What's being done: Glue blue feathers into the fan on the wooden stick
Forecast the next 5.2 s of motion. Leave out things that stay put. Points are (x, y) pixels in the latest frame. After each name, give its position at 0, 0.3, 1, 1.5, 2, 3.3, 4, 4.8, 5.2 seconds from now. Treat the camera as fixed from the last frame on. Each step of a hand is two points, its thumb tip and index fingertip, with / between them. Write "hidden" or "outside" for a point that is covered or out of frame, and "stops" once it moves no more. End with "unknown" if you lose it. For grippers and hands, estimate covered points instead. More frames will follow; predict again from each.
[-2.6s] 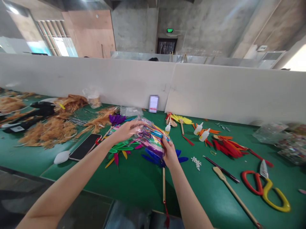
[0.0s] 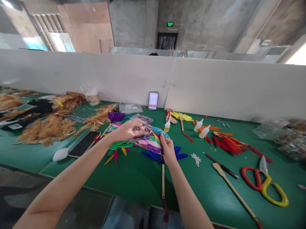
clear bag of multicolored feathers: (149, 137) (149, 136) (150, 133) (134, 128) (133, 125) stops
single blue feather: hidden hidden (135, 120) (118, 123) (148, 157) (180, 160) stops
left hand: (146, 132)/(143, 135) (143, 125)/(141, 126) (124, 114)/(123, 115) (95, 127)/(96, 129) (128, 158)/(126, 164) (160, 169)/(160, 151) (165, 175)/(164, 155) (165, 177)/(165, 157) (166, 179)/(166, 158)
right hand: (160, 134)/(156, 133) (159, 135)/(156, 133) (165, 132)/(161, 134) (150, 123)/(146, 124) (147, 162)/(144, 163) (180, 156)/(184, 156) (178, 155)/(183, 149) stops

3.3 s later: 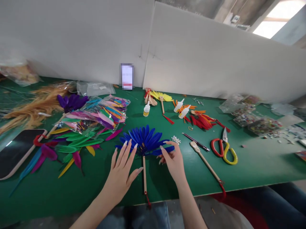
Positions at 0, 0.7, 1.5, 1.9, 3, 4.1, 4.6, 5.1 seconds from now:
left hand: (139, 167)/(138, 147) (145, 171)/(143, 150) (146, 173)/(144, 151) (147, 175)/(145, 153) (146, 175)/(145, 153) (146, 174)/(146, 153) (141, 168)/(139, 149) (136, 163)/(135, 147)
right hand: (161, 147)/(165, 144) (158, 146)/(164, 137) (160, 145)/(165, 138) (160, 145)/(165, 138) (160, 145)/(165, 137) (168, 143)/(170, 137) (168, 147)/(170, 141) (161, 153)/(166, 150)

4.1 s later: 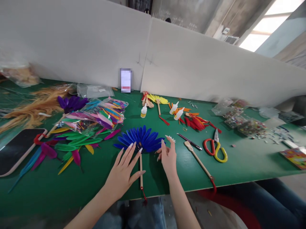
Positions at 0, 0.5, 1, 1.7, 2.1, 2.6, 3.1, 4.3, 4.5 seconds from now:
single blue feather: (155, 148) (153, 150) (154, 151) (158, 168) (128, 143) (111, 130) (112, 129) (129, 206) (120, 161)
white glue bottle with yellow label: (144, 111) (144, 111) (144, 111) (144, 111) (144, 111) (144, 111) (143, 109) (134, 172) (128, 159)
left hand: (143, 171)/(143, 151) (138, 165)/(137, 146) (133, 160)/(133, 145) (143, 170)/(146, 156) (137, 155)/(146, 144) (118, 135)/(124, 127) (118, 136)/(119, 125) (133, 186)/(139, 180) (132, 164)/(131, 151)
right hand: (163, 141)/(165, 137) (163, 145)/(166, 140) (157, 152)/(162, 149) (162, 168)/(166, 168) (159, 164)/(160, 155) (154, 120)/(157, 116) (139, 110)/(142, 109) (144, 166)/(135, 181) (143, 168)/(145, 154)

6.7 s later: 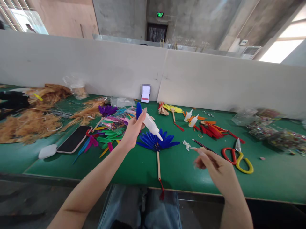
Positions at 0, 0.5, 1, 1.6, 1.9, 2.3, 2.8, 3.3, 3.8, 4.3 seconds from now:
white glue bottle with yellow label: (151, 124) (155, 127) (154, 126) (152, 123) (152, 123) (153, 124) (153, 124) (158, 129) stops
left hand: (146, 111)/(149, 123) (152, 113)/(157, 125) (147, 112)/(153, 121) (146, 110)/(150, 118) (146, 110)/(149, 117) (147, 111)/(150, 119) (144, 111)/(148, 120) (151, 115)/(154, 118) (147, 113)/(152, 118) (147, 114)/(152, 120)
right hand: (198, 153)/(193, 151) (162, 137)/(159, 141) (169, 142)/(167, 143) (174, 149)/(172, 156) (172, 151)/(171, 152) (163, 143)/(161, 145) (169, 159)/(168, 162) (165, 144)/(163, 143) (177, 158)/(178, 156) (171, 141)/(167, 140)

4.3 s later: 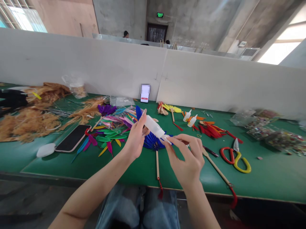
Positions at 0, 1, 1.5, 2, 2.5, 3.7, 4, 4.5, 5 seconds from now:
single blue feather: (139, 113) (133, 111) (136, 112) (133, 111) (138, 114) (140, 115) (137, 113) (135, 114) (131, 115)
white glue bottle with yellow label: (154, 127) (151, 124) (153, 126) (151, 124) (154, 126) (156, 127) (154, 125) (150, 124) (146, 125)
left hand: (146, 113)/(151, 119) (142, 110)/(143, 115) (145, 112)/(147, 114) (143, 111)/(144, 117) (147, 113)/(148, 120) (149, 113)/(150, 118) (146, 112)/(147, 120) (142, 112)/(143, 119) (140, 114)/(138, 121)
right hand: (169, 140)/(166, 139) (185, 147)/(184, 149) (172, 139)/(169, 141) (180, 137)/(181, 143) (161, 147)/(162, 136) (162, 142)/(162, 139) (163, 145)/(160, 147) (184, 169)/(181, 170) (172, 163)/(174, 164)

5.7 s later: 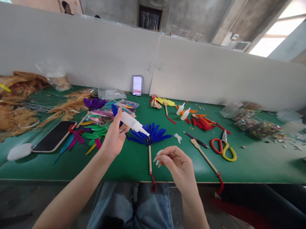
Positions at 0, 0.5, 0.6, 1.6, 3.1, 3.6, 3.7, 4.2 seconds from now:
single blue feather: (115, 111) (114, 111) (114, 111) (116, 112) (124, 114) (127, 114) (128, 114) (131, 114)
white glue bottle with yellow label: (131, 122) (131, 122) (131, 122) (133, 123) (138, 125) (140, 126) (140, 126) (143, 126)
left hand: (125, 109)/(123, 116) (125, 111)/(122, 118) (125, 111)/(122, 119) (127, 111)/(124, 119) (134, 115)/(130, 125) (137, 116)/(131, 126) (137, 115)/(132, 126) (139, 116)/(140, 118)
right hand: (163, 152)/(160, 158) (172, 143)/(155, 154) (168, 142)/(154, 153) (156, 150)/(157, 156) unknown

